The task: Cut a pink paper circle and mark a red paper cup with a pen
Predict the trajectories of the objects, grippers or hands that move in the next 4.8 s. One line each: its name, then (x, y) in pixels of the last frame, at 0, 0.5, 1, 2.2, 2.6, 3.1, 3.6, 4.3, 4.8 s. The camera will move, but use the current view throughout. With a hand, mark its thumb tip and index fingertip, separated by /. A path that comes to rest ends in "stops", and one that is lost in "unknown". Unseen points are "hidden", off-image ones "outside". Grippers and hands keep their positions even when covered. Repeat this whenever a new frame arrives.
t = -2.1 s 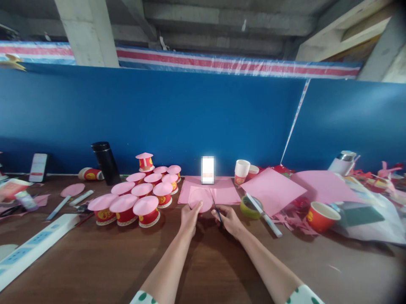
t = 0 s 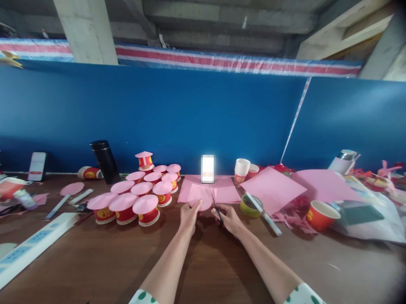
pink paper piece with a traced circle: (200, 197) (200, 197) (199, 197) (197, 202) (197, 219) (196, 222) stops
black-handled scissors: (216, 209) (217, 209) (219, 207) (224, 202) (225, 203) (224, 204) (225, 202) stops
small pink paper offcut: hidden hidden (212, 208) (212, 208) (212, 208) (212, 208) (212, 208) (212, 207) (208, 198)
left hand: (202, 199)/(201, 204) (203, 199)/(201, 205) (201, 200)/(201, 202) (197, 204)/(190, 194) (193, 219)/(189, 209) (210, 293)/(193, 303) (218, 253)/(205, 267) (214, 210)/(213, 212) (210, 192)/(210, 195)
right hand: (212, 211)/(212, 213) (212, 210)/(213, 214) (213, 206)/(215, 205) (220, 201)/(226, 207) stops

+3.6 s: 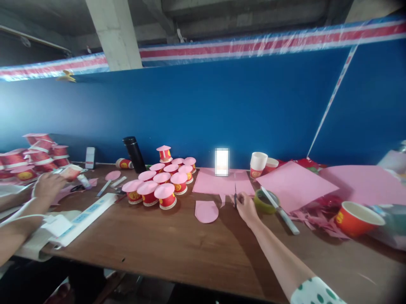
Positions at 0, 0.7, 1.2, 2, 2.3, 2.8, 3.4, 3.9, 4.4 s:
small pink paper offcut: (223, 200) (222, 199) (218, 190) (283, 197) (312, 210) hidden hidden hidden hidden
left hand: (225, 241)/(213, 251) (224, 202)/(223, 204) (221, 185)/(221, 187) (282, 198)/(293, 198) (313, 214)/(313, 213) (313, 217)/(319, 218) (308, 192)/(315, 189) (211, 194)/(211, 190) (207, 211)/(200, 201)

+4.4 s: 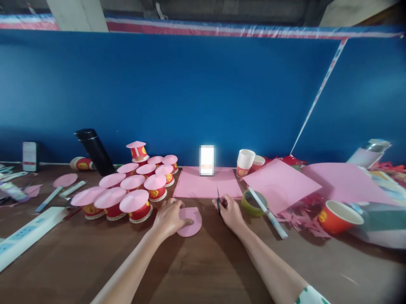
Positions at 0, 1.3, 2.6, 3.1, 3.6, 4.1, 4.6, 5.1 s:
pink paper piece with a traced circle: (189, 221) (205, 203) hidden (199, 193) (201, 190) stops
black-handled scissors: (218, 200) (221, 197) (222, 193) (219, 195) stops
left hand: (192, 221)/(183, 207) (201, 195)/(202, 191) unknown
right hand: (215, 200)/(221, 207) (212, 202)/(217, 193) (218, 196)/(217, 196) (214, 200)/(223, 206) (214, 199)/(220, 206) stops

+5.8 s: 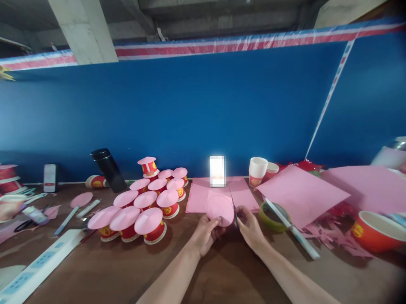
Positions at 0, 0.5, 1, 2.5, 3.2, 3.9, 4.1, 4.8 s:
pink paper piece with a traced circle: (220, 209) (215, 205) stops
left hand: (223, 217)/(222, 215) (217, 212)/(216, 211) (215, 210)/(213, 210) stops
right hand: (232, 215)/(235, 214) (230, 216)/(232, 205) (229, 214)/(230, 205) (231, 214)/(238, 220) (232, 213)/(237, 219) (231, 214)/(232, 213) (232, 213)/(232, 211) (232, 213)/(233, 207)

